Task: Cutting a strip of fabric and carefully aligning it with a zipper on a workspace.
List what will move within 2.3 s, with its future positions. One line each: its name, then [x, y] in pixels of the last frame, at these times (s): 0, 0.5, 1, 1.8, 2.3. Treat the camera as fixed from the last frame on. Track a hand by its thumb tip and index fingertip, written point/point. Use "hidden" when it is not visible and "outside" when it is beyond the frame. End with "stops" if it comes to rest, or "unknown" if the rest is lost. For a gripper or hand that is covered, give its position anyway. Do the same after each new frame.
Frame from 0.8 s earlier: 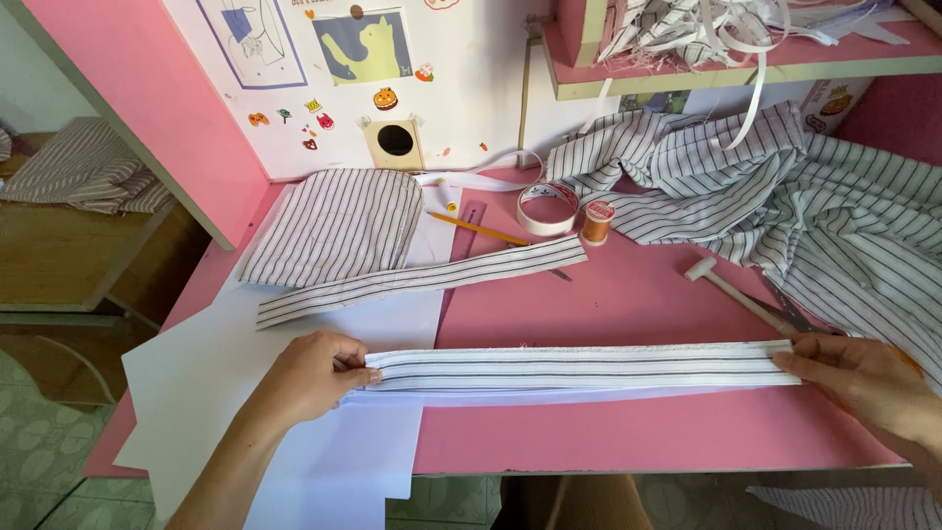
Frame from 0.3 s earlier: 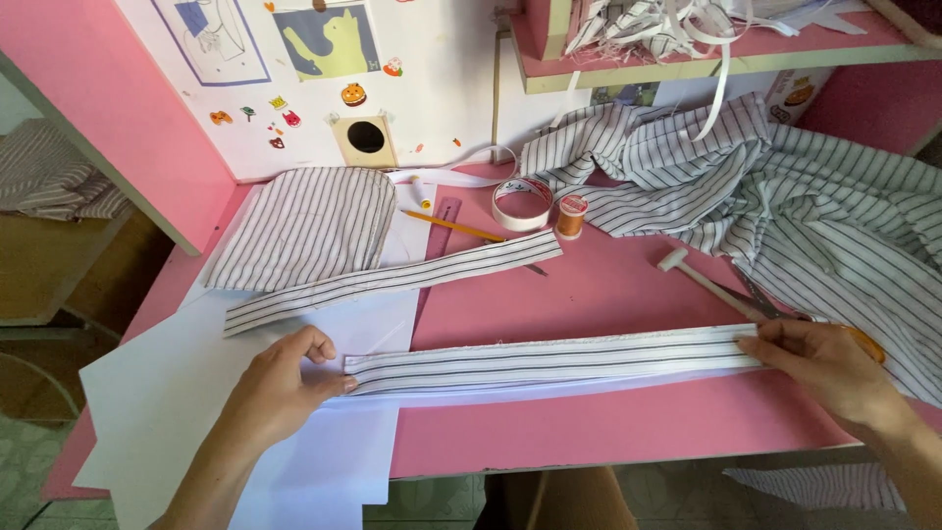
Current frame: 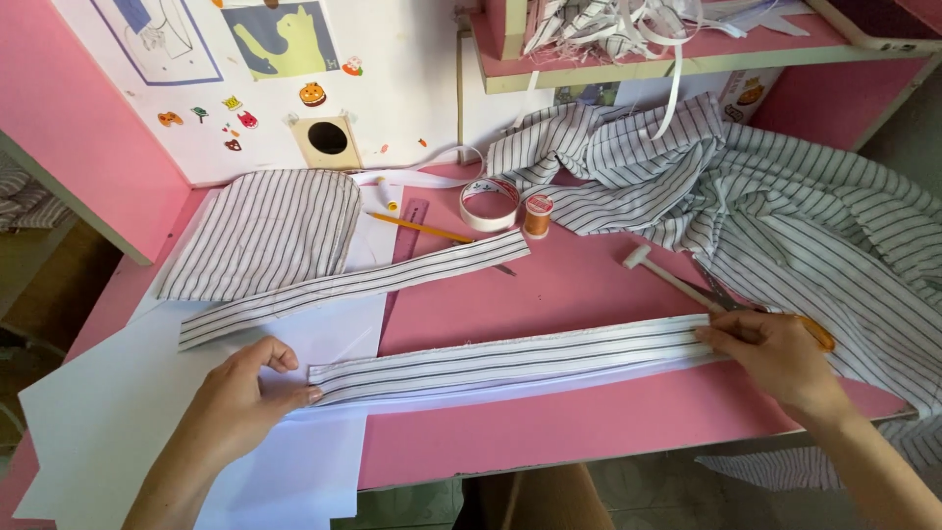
left hand: [319, 394]/[292, 381] [318, 394]/[292, 379] [318, 394]/[291, 378] [447, 350]/[443, 345] [420, 371]/[425, 364]
right hand: [701, 332]/[702, 333] [696, 331]/[699, 330] [696, 342]/[697, 332] [471, 495]/[474, 406] [439, 489]/[450, 405]

